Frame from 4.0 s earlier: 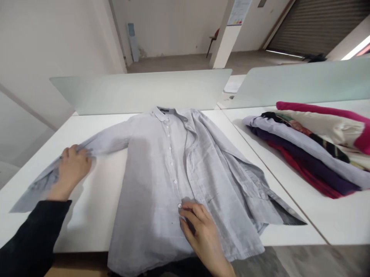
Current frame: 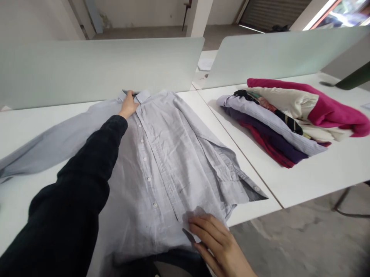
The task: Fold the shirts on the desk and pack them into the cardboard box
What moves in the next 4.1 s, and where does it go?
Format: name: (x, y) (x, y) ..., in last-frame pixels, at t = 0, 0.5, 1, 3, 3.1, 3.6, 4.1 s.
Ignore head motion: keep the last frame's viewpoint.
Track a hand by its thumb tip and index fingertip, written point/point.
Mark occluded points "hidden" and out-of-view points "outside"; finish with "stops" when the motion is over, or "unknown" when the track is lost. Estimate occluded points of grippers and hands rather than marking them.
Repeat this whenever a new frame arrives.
light grey button-up shirt: (148, 158) (148, 160) (148, 162) (144, 168) (144, 167) (143, 173) (145, 176)

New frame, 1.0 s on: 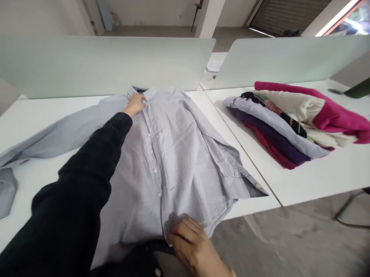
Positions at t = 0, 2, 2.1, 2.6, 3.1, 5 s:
light grey button-up shirt: (155, 154) (151, 159) (151, 159) (151, 163) (152, 166) (151, 156)
left hand: (144, 104)/(146, 100) (144, 116)/(145, 111) (143, 118)/(144, 112) (160, 186)/(162, 179) (168, 251)/(163, 247) (146, 100)/(147, 100)
right hand: (174, 240)/(168, 244) (180, 251)/(172, 259) (172, 246)/(165, 251) (171, 246)/(164, 246) (173, 263)/(167, 264) unknown

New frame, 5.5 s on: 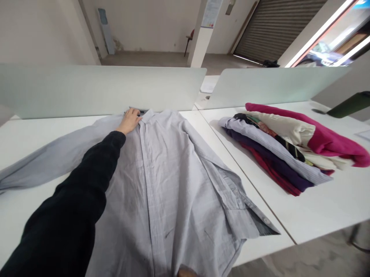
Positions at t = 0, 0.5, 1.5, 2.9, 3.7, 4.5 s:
light grey button-up shirt: (147, 178) (149, 176) (140, 180) (132, 186) (133, 185) (133, 176)
left hand: (139, 118)/(140, 114) (66, 136)/(58, 133) (27, 145)/(32, 143) (127, 166)/(128, 155) (156, 166)/(158, 155) (176, 139)/(173, 132)

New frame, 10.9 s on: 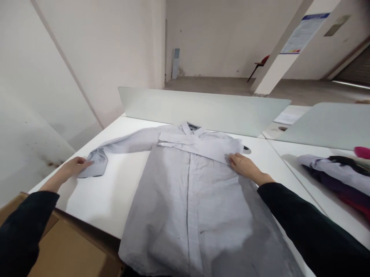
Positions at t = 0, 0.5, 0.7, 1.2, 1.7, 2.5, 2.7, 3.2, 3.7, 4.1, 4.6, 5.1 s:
right hand: (232, 162)/(230, 162) (232, 161)/(230, 160) (233, 159)/(230, 161) (228, 127)/(211, 132) unknown

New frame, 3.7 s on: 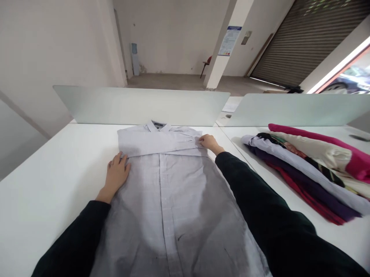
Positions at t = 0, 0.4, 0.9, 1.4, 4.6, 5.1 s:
light grey button-up shirt: (165, 185) (168, 185) (168, 185) (167, 195) stops
left hand: (128, 163)/(126, 156) (128, 164)/(126, 155) (129, 165)/(129, 156) (124, 181)/(126, 171) unknown
right hand: (202, 143)/(199, 141) (177, 133)/(174, 133) (153, 145)/(152, 141) (215, 223)/(204, 207) outside outside

